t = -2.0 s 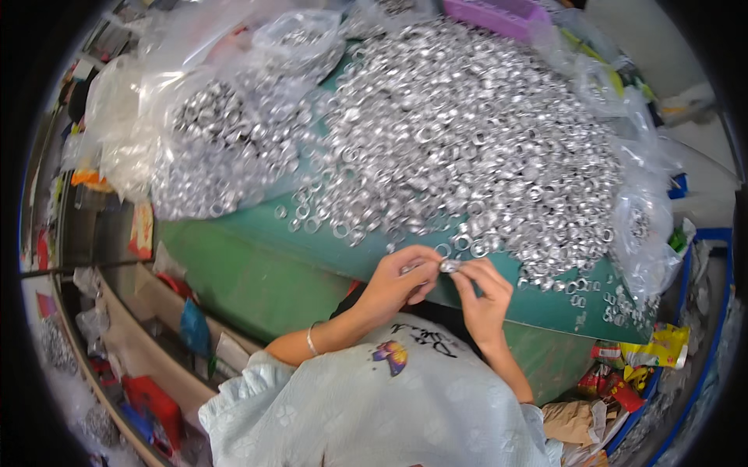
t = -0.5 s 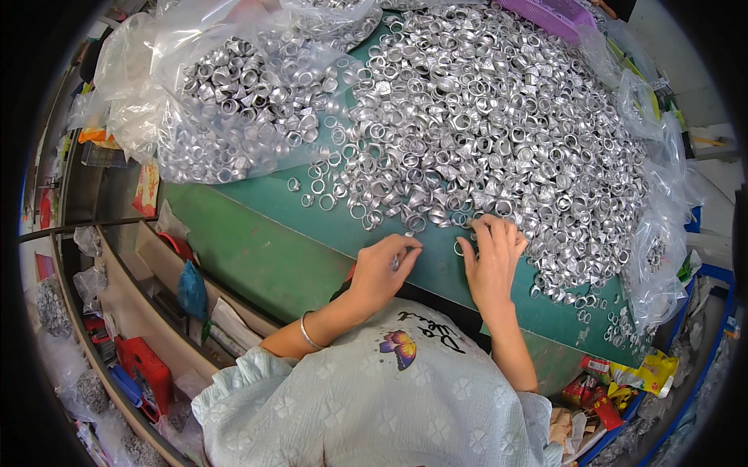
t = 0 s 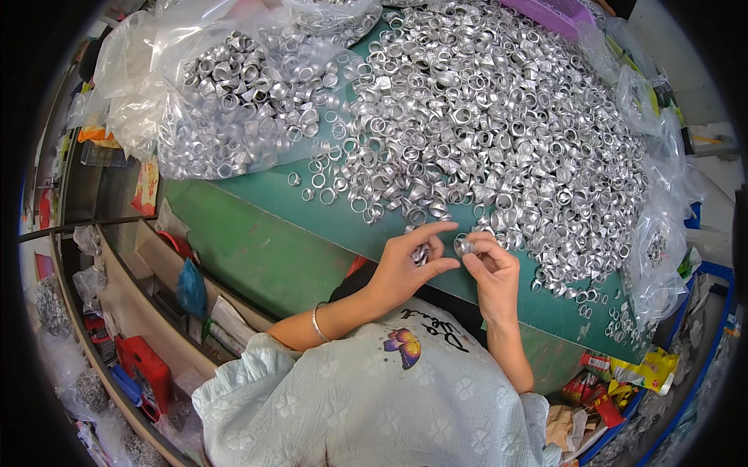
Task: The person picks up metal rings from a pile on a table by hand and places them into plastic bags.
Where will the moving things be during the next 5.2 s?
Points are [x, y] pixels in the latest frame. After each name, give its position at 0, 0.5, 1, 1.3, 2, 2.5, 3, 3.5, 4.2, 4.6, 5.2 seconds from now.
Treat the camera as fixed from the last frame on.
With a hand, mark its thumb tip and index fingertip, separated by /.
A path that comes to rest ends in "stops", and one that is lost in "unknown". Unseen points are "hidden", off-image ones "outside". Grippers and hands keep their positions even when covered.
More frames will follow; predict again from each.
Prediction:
handful of silver rings: [420, 253] [424, 268] [430, 284] [399, 277] hidden hidden hidden [393, 230] [408, 249] [409, 272] [404, 262]
silver ring: [463, 245] [473, 260] [460, 278] hidden hidden hidden hidden hidden hidden hidden hidden
silver ring: hidden hidden hidden hidden hidden hidden hidden [425, 221] [434, 235] [435, 242] hidden
silver ring: hidden hidden hidden hidden hidden hidden hidden [445, 219] [435, 254] [432, 260] hidden
left hand: [451, 263]/[455, 236] [454, 276]/[463, 249] [458, 291]/[472, 265] [412, 254]/[427, 265] [416, 246]/[416, 234] [429, 253]/[432, 242] [412, 216]/[417, 207] [412, 226]/[416, 231] [426, 250]/[432, 247] [427, 248]/[433, 250] [423, 267]/[429, 263]
right hand: [462, 260]/[465, 251] [471, 269]/[472, 261] [473, 266]/[464, 275] [473, 256]/[479, 253] [433, 238]/[435, 213] [485, 250]/[489, 238] [440, 216]/[445, 208] [446, 234]/[450, 226] [433, 268]/[437, 259] [434, 268]/[439, 258] [456, 248]/[449, 243]

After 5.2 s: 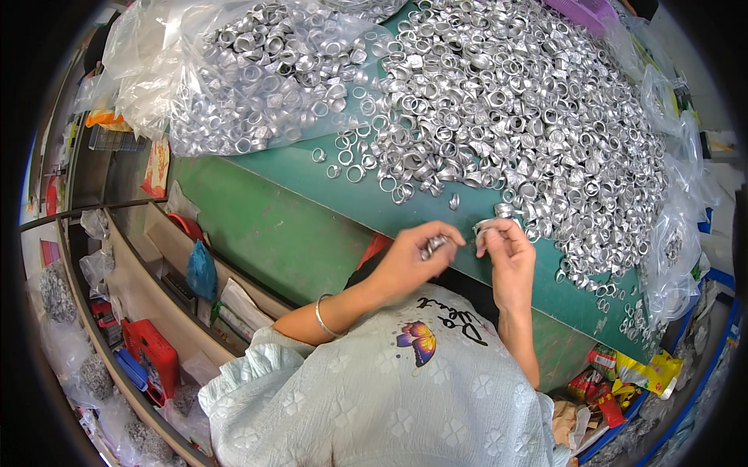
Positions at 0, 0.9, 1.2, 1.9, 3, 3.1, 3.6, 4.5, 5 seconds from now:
handful of silver rings: [434, 245] hidden hidden [446, 225] [453, 250] [452, 259] [444, 281] [443, 265] [426, 241]
small bunch of silver rings: hidden hidden hidden [492, 238] [511, 244] [504, 262] [505, 279] [531, 247] [522, 253]
silver ring: [453, 202] [457, 207] [467, 203] [483, 236] hidden hidden hidden hidden hidden
left hand: [453, 251]/[458, 247] [431, 193]/[441, 184] [436, 185]/[444, 178] [466, 225]/[472, 224] [476, 260]/[481, 256] [474, 274]/[478, 272] [479, 272]/[488, 277] [467, 237]/[479, 250] [451, 240]/[458, 242]
right hand: [487, 233]/[480, 227] [459, 214]/[467, 207] [468, 211]/[474, 206] [476, 242]/[480, 238] [501, 253]/[509, 247] [487, 270]/[501, 263] [484, 290]/[484, 274] [548, 236]/[536, 238] [514, 235]/[504, 234]

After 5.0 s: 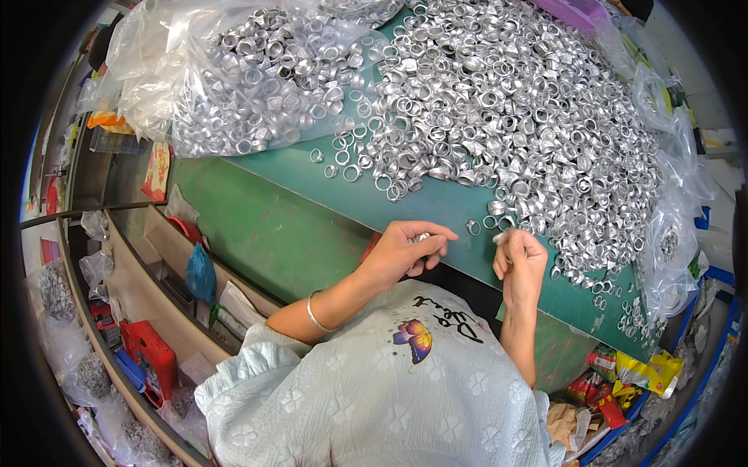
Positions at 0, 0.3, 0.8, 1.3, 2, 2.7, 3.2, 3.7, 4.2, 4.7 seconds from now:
handful of silver rings: [421, 238] [419, 251] [443, 240] [435, 228] hidden hidden [448, 210] [442, 207] [443, 211] [437, 211]
small bunch of silver rings: [515, 248] [511, 252] [503, 257] hidden hidden [519, 242] [506, 238] [492, 234] [508, 242] [506, 245]
silver ring: [472, 226] [473, 227] [481, 241] hidden hidden hidden hidden hidden hidden hidden
left hand: [445, 237]/[453, 239] [437, 224]/[443, 237] [467, 245]/[474, 238] [462, 225]/[467, 226] [441, 202]/[441, 196] [459, 213]/[462, 202] [462, 213]/[457, 205] [461, 219]/[457, 212] [465, 230]/[463, 223] [460, 226]/[463, 222]
right hand: [507, 231]/[498, 230] [472, 237]/[485, 222] [472, 255]/[483, 232] [498, 222]/[493, 215] [499, 225]/[503, 215] [498, 228]/[506, 217] [470, 221]/[483, 203] [468, 224]/[478, 205] [481, 230]/[490, 216] [479, 235]/[487, 212]

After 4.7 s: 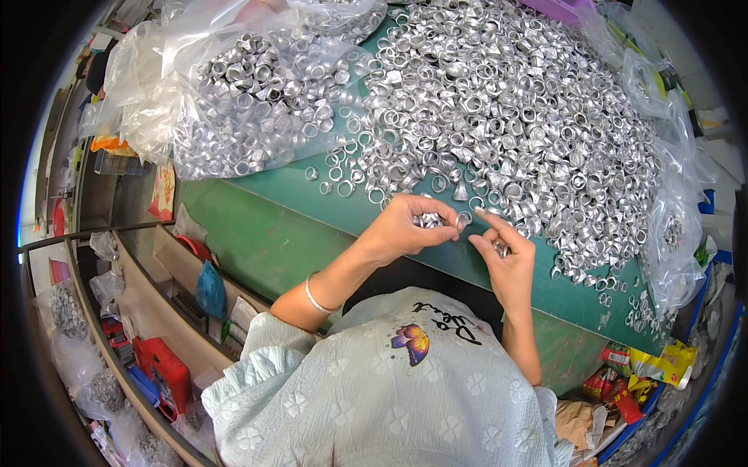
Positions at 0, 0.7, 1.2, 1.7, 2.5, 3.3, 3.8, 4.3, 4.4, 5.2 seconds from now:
handful of silver rings: [429, 221] [443, 234] [446, 236] [484, 194] [529, 142] [500, 244] [489, 232] [480, 210] [478, 206] [476, 197]
small bunch of silver rings: [501, 249] [509, 265] [514, 275] [533, 260] [569, 243] [560, 257] [581, 233] [650, 103] [644, 99] hidden
left hand: [452, 234]/[455, 229] [472, 245]/[473, 241] [471, 246]/[476, 246] [479, 187]/[482, 192] [544, 112]/[558, 121] [513, 223]/[519, 233] [502, 212]/[508, 221] [492, 189]/[499, 198] [490, 187]/[498, 194] [484, 178]/[492, 186]
right hand: [473, 241]/[480, 218] [478, 254]/[490, 233] [479, 259]/[492, 238] [512, 241]/[517, 225] [584, 227]/[572, 229] [557, 257]/[565, 233] [589, 236]/[586, 216] [656, 99]/[649, 94] [653, 97]/[645, 92] [647, 81]/[648, 85]

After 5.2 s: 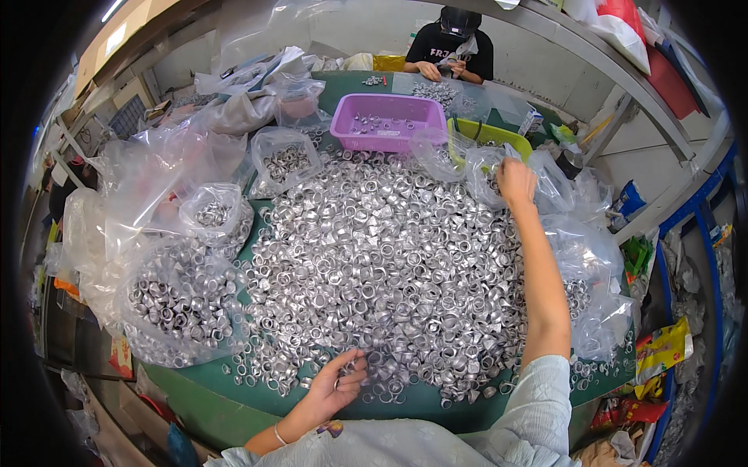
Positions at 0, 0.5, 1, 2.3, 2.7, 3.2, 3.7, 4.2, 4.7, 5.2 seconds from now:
handful of silver rings: [347, 369] [331, 355] hidden hidden hidden hidden hidden hidden hidden hidden
few silver rings: hidden hidden hidden [339, 395] [347, 418] [353, 419] [336, 388] [339, 417] [323, 405] hidden
few silver rings: hidden hidden hidden [374, 388] [364, 414] [362, 420] [379, 403] [365, 416] [360, 408] [356, 400]
left hand: [351, 351]/[359, 356] [331, 335]/[345, 335] [210, 184]/[210, 185] [340, 405]/[339, 388] [341, 426]/[351, 405] [348, 428]/[356, 417] [339, 396]/[339, 381] [339, 425]/[340, 406] [323, 409]/[332, 398] [313, 401]/[324, 398]
right hand: [502, 165]/[507, 167] [466, 138]/[467, 133] [446, 324]/[440, 305] [363, 386]/[365, 380] [360, 419]/[364, 410] [359, 422]/[355, 413] [366, 411]/[363, 393] [349, 420]/[347, 405] [371, 394]/[359, 395] [360, 388]/[346, 383]

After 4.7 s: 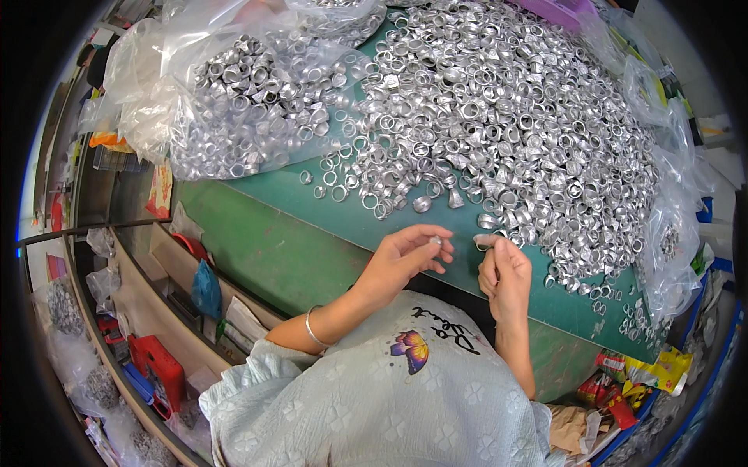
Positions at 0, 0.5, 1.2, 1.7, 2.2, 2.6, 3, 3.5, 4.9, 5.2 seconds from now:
few silver rings: [435, 242] hidden hidden [419, 242] [425, 249] [425, 244] [427, 245] hidden hidden hidden
few silver rings: [478, 256] [472, 245] [472, 244] [472, 243] [473, 249] [474, 254] [469, 254] [477, 236] [477, 230] [462, 220]
left hand: [435, 246]/[447, 235] [421, 234]/[435, 233] [420, 228]/[431, 213] [421, 260]/[444, 215] [422, 262]/[448, 221] [420, 255]/[445, 220] [420, 254]/[444, 219] [425, 224]/[426, 203] [437, 211]/[449, 228] [439, 223]/[451, 235]
right hand: [495, 242]/[476, 240] [485, 231]/[466, 220] [482, 230]/[473, 219] [464, 251]/[461, 229] [465, 252]/[460, 235] [463, 255]/[458, 242] [461, 257]/[455, 244] [488, 226]/[474, 234] [457, 232]/[454, 214] [460, 235]/[461, 219]

